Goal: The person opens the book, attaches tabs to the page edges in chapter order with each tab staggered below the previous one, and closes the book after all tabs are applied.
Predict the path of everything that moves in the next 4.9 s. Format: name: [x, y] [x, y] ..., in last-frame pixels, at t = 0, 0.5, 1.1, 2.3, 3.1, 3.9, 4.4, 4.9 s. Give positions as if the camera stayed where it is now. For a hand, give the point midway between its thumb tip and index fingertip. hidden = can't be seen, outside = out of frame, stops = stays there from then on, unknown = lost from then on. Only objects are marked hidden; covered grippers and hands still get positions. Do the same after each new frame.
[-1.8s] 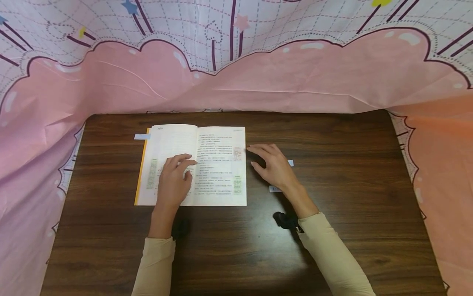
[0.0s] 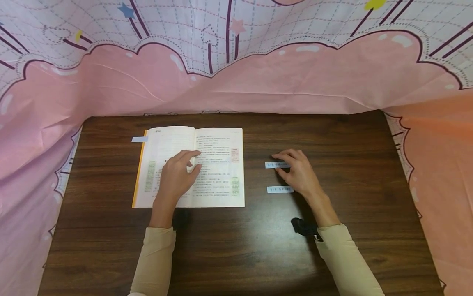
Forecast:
light blue paper index tab: [277, 165] [280, 164] [276, 166] [274, 163] [262, 161] [251, 173] [253, 168] [253, 166]
left hand: [204, 158] [204, 158] [204, 159] [204, 159] [201, 154] [215, 163] [230, 167] [238, 169]
right hand: [277, 163] [280, 162] [283, 161] [282, 157] [270, 156] [261, 159] [258, 159] [257, 160]

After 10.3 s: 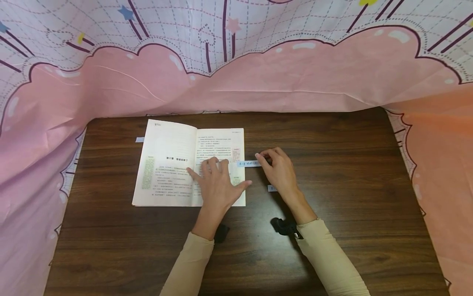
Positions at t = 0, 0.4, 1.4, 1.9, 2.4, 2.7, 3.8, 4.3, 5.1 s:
light blue paper index tab: [249, 164] [249, 164] [248, 162] [246, 161] [221, 154] [208, 146] [135, 150] [132, 156] [137, 163]
left hand: [241, 173] [241, 173] [240, 175] [238, 176] [229, 173] [217, 171] [186, 170] [186, 173] [188, 178]
right hand: [261, 156] [261, 156] [263, 155] [265, 153] [252, 162] [229, 176] [194, 177] [200, 170] [196, 162]

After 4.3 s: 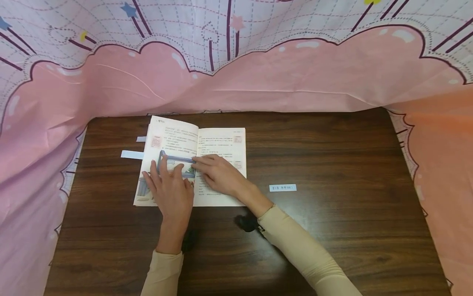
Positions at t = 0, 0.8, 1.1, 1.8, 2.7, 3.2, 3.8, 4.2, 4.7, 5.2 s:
left hand: [187, 172] [189, 177] [190, 177] [190, 179] [193, 181] [192, 181] [191, 180] [193, 179] [197, 178] [207, 186]
right hand: [201, 169] [197, 162] [198, 154] [195, 149] [195, 145] [194, 144] [194, 143] [198, 142] [206, 142] [219, 142]

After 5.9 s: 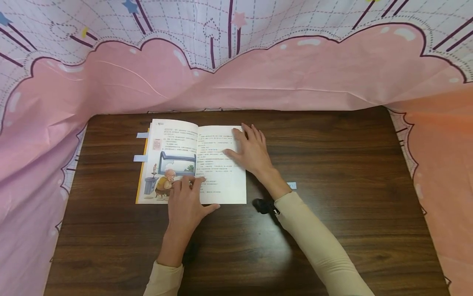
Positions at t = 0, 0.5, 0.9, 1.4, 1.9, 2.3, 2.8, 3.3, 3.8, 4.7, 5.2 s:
light blue paper index tab: [140, 158] [140, 158] [140, 158] [140, 158] [140, 158] [140, 158] [140, 158] [140, 158] [140, 158] [140, 158] [156, 140]
left hand: [215, 192] [214, 191] [214, 191] [214, 192] [209, 181] [211, 173] [225, 165] [239, 150] [242, 149] [235, 149] [219, 141]
right hand: [232, 140] [239, 138] [246, 137] [250, 142] [249, 142] [248, 142] [247, 141] [247, 139] [247, 140] [250, 141] [240, 149]

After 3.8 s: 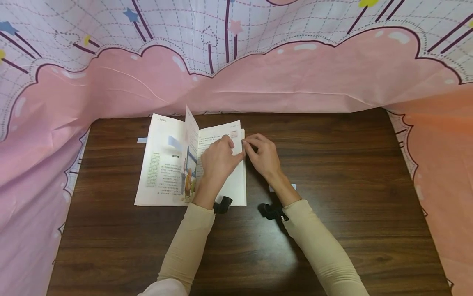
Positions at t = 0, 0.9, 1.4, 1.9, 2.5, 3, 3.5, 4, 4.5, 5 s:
light blue paper index tab: [175, 144] [175, 144] [153, 145] [140, 151] [134, 156] [137, 160] stops
left hand: [242, 151] [235, 151] [218, 143] [207, 143] [184, 146] [183, 153] [182, 159] [186, 158] [188, 161] [191, 162]
right hand: [246, 142] [249, 144] [240, 151] [221, 164] [209, 171] [205, 172] [203, 173] [203, 173] [202, 168] [203, 160]

